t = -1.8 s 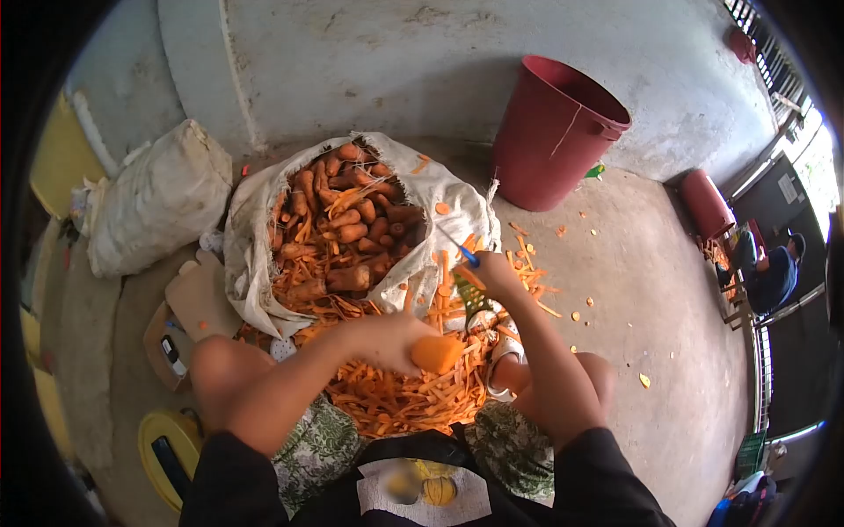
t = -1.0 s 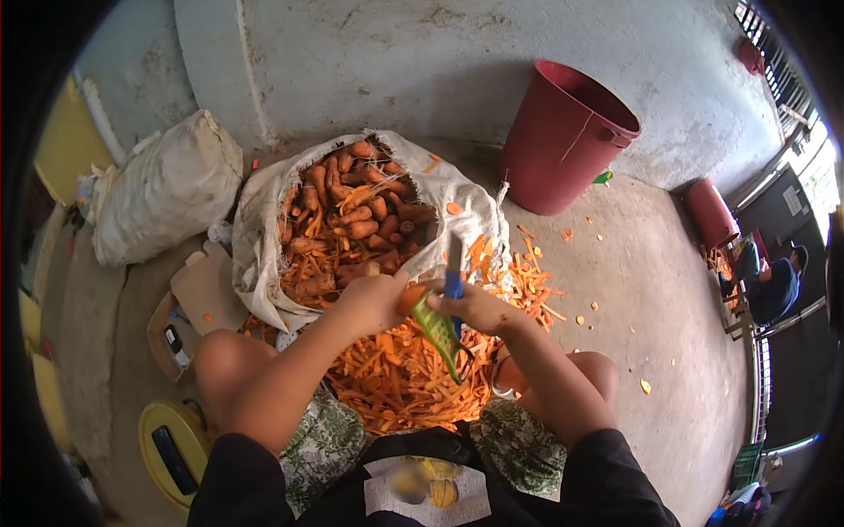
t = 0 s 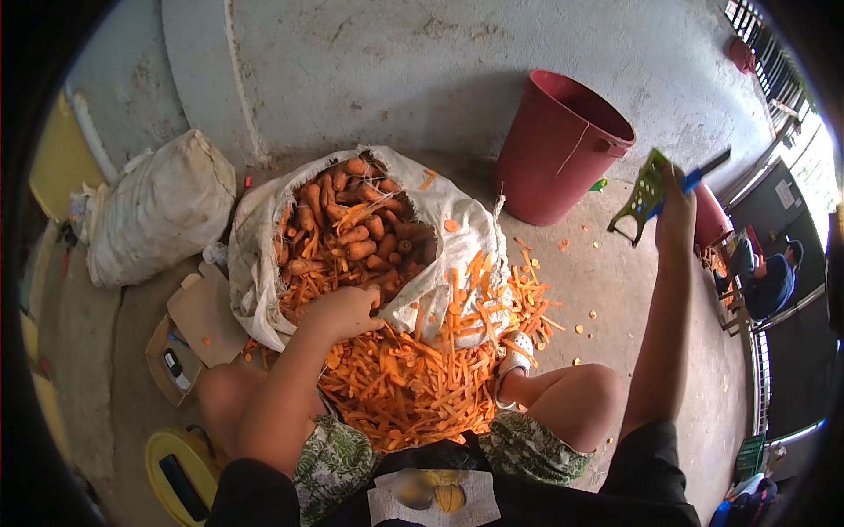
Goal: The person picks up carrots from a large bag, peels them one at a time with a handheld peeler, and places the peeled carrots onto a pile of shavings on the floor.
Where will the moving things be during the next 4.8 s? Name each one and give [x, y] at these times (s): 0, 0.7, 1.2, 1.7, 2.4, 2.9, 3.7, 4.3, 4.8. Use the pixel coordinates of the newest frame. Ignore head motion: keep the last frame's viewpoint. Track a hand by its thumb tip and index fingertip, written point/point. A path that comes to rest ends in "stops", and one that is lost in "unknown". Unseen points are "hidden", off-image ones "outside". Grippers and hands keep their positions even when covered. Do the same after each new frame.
blue-handled knife: [700, 173] [574, 245] [575, 267] [573, 275] [570, 266] [550, 219] [408, 296] [421, 284] [423, 291]
green peeler with grater holes: [642, 198] [566, 277] [574, 295] [572, 302] [568, 295] [521, 266] [419, 354] [426, 345] [425, 346]
large thick carrot: hidden hidden hidden hidden [425, 234] [445, 248] [360, 261] [368, 259] [381, 271]
left hand: [379, 325]/[369, 308] [363, 296]/[359, 296] [397, 248]/[393, 242] [433, 251]/[431, 240] [419, 237]/[426, 233] [439, 218]/[460, 234] [361, 252]/[371, 245] [382, 252]/[380, 236] [401, 268]/[378, 244]
right hand: [668, 166]/[653, 158] [564, 247]/[568, 250] [569, 270]/[575, 273] [566, 280]/[572, 283] [564, 272]/[568, 274] [530, 226]/[526, 238] [410, 315]/[417, 311] [421, 305]/[426, 302] [415, 308]/[421, 314]

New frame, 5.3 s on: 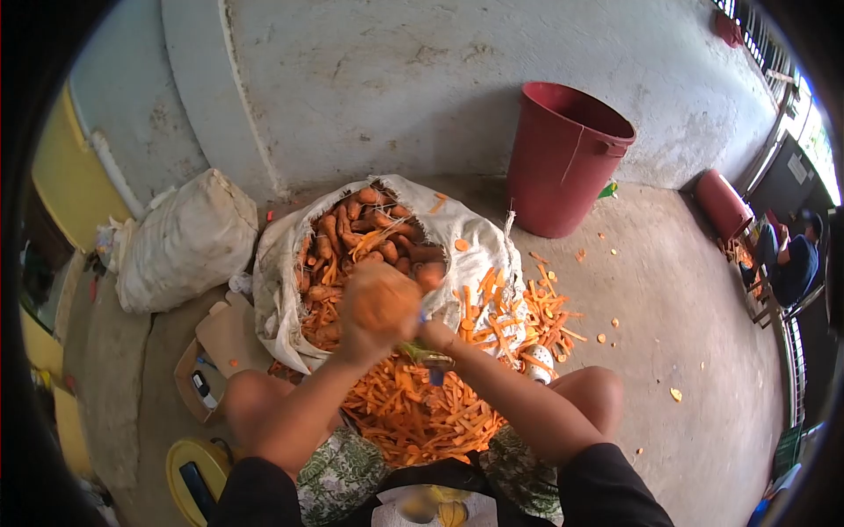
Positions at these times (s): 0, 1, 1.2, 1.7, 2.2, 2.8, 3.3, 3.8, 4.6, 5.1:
blue-handled knife: [421, 318] [478, 251] [477, 263] [467, 270] [514, 243] [479, 253] [481, 257] [465, 281] [481, 267] [491, 273]
green peeler with grater holes: [421, 354] [438, 296] [441, 300] [431, 308] [472, 274] [449, 291] [437, 300] [431, 317] [433, 310] [447, 311]
large thick carrot: [382, 300] [427, 340] [426, 348] [426, 352] [420, 346] [426, 350] [423, 348] [428, 354] [427, 346] [435, 344]
left hand: [420, 316]/[401, 285] [417, 296]/[441, 301] [424, 307]/[446, 314] [423, 309]/[443, 319] [425, 315]/[445, 328] [432, 315]/[450, 327] [426, 309]/[446, 323] [421, 314]/[441, 318] [423, 305]/[448, 312] [420, 303]/[451, 309]
right hand: [400, 331]/[407, 338] [451, 260]/[452, 275] [458, 264]/[462, 279] [448, 271]/[450, 284] [492, 242]/[483, 256] [468, 264]/[471, 269] [455, 261]/[450, 273] [448, 278]/[452, 292] [457, 271]/[451, 286] [468, 274]/[465, 289]

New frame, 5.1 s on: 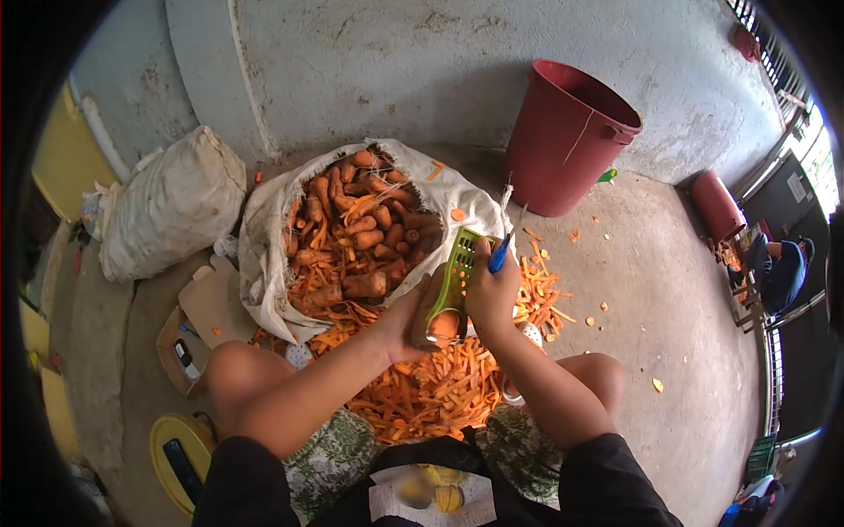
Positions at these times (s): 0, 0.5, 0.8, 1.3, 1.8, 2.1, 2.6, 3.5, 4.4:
blue-handled knife: [505, 244] [533, 209] [479, 248] [545, 218] [475, 252] [541, 220] [463, 256] [483, 243] [479, 248]
green peeler with grater holes: [455, 281] [482, 241] [434, 288] [504, 239] [437, 285] [502, 247] [428, 284] [442, 275] [444, 280]
large thick carrot: [439, 316] [430, 317] [429, 331] [436, 321] [432, 327] [446, 343] [426, 330] [426, 328] [434, 323]
left hand: [426, 271]/[458, 279] [426, 277]/[448, 290] [425, 282]/[447, 290] [434, 278]/[456, 298] [422, 277]/[448, 285] [443, 294]/[463, 317] [419, 278]/[443, 289] [423, 284]/[448, 296] [427, 288]/[448, 294]
right hand: [481, 243]/[476, 259] [502, 208]/[493, 214] [450, 253]/[449, 258] [523, 217]/[517, 229] [455, 250]/[459, 260] [522, 221]/[517, 231] [444, 249]/[450, 253] [466, 236]/[469, 249] [461, 247]/[465, 259]

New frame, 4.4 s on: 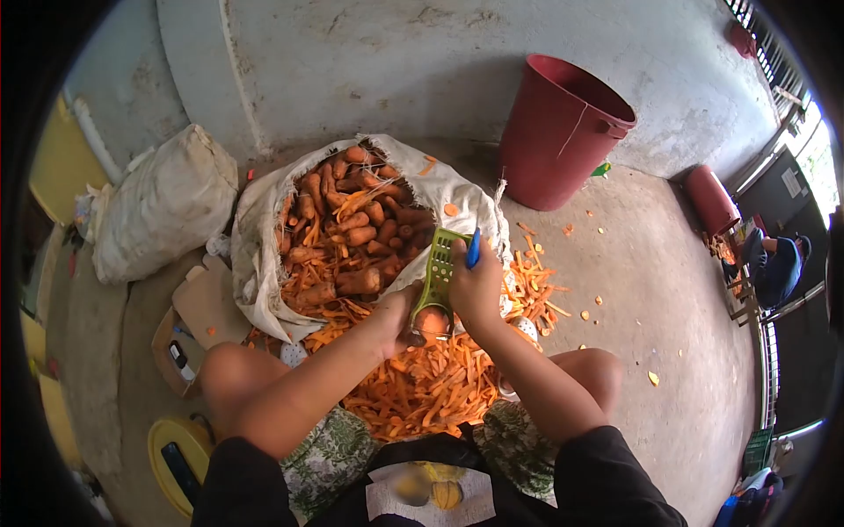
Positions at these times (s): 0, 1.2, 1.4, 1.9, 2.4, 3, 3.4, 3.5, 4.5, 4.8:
blue-handled knife: [475, 244] [535, 224] [561, 212] [471, 243] [472, 235] [492, 233] [487, 237] [564, 216] [548, 212] [505, 229]
green peeler with grater holes: [439, 277] [498, 235] [513, 228] [431, 274] [437, 271] [444, 273] [443, 264] [525, 225] [502, 233] [454, 268]
large thick carrot: [430, 320] [436, 305] [424, 299] [424, 318] [427, 314] [431, 316] [423, 315] [444, 349] [422, 319] [416, 310]
left hand: [422, 284]/[444, 290] [427, 273]/[447, 282] [415, 267]/[436, 274] [415, 274]/[439, 278] [418, 277]/[439, 281] [427, 265]/[452, 273] [429, 273]/[454, 287] [447, 308]/[461, 327] [416, 286]/[442, 304] [411, 271]/[431, 280]
right hand: [456, 243]/[460, 255] [522, 218]/[513, 232] [540, 209]/[528, 218] [451, 235]/[453, 248] [457, 232]/[461, 251] [465, 234]/[461, 250] [486, 221]/[483, 233] [548, 212]/[538, 218] [528, 211]/[520, 218] [473, 232]/[469, 244]

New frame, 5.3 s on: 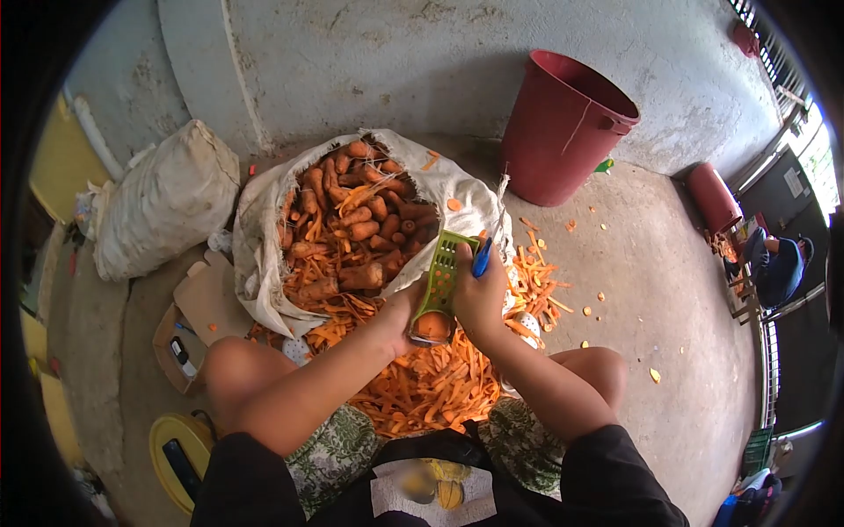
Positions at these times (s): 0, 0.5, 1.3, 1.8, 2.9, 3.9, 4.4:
blue-handled knife: [485, 249] [556, 219] [539, 213] [468, 249] [468, 272] [452, 247] [436, 286]
green peeler with grater holes: [443, 282] [515, 233] [493, 239] [479, 295] [486, 317] [455, 307] [453, 325]
large thick carrot: [431, 323] [454, 321] [450, 324] [424, 299] [447, 314] [418, 277] [406, 277]
left hand: [425, 276]/[448, 280] [453, 284]/[474, 298] [452, 285]/[474, 301] [444, 301]/[437, 281] [452, 341]/[464, 292] [432, 302]/[421, 263] [418, 301]/[413, 259]
right hand: [462, 246]/[465, 259] [539, 217]/[533, 229] [521, 212]/[519, 223] [478, 268]/[482, 264] [460, 284]/[468, 289] [452, 271]/[452, 259] [448, 294]/[451, 288]

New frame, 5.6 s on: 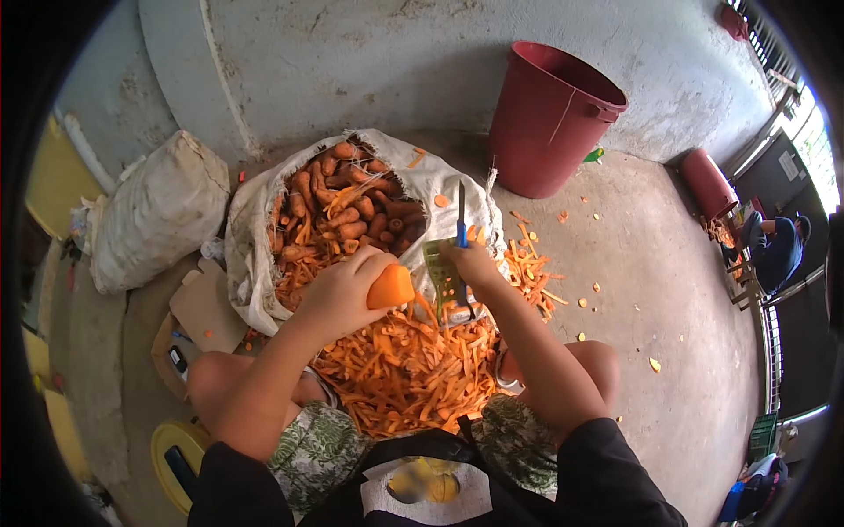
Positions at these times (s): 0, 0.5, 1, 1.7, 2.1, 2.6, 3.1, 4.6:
blue-handled knife: [462, 221] [430, 289] [629, 61] [524, 254] [534, 250] [537, 249] [545, 194] [483, 208]
green peeler with grater holes: [446, 278] [432, 351] [601, 100] [531, 277] [536, 272] [535, 267] [504, 246] [426, 253]
large thick carrot: [388, 287] [387, 338] [561, 58] hidden hidden hidden hidden hidden
short stubby carrot: hidden hidden hidden hidden hidden [367, 205] [417, 217] [409, 309]
left hand: [390, 307]/[396, 264] [365, 296]/[352, 262] [326, 282]/[318, 266] [337, 237]/[331, 237] [364, 202]/[366, 196] [369, 206]/[363, 195] [404, 193]/[435, 214] [402, 269]/[427, 284]
right hand: [447, 245]/[447, 256] [412, 321]/[404, 320] [609, 70]/[607, 70] [523, 259]/[526, 253] [530, 257]/[531, 252] [532, 256]/[534, 253] [508, 206]/[508, 224] [450, 210]/[441, 229]

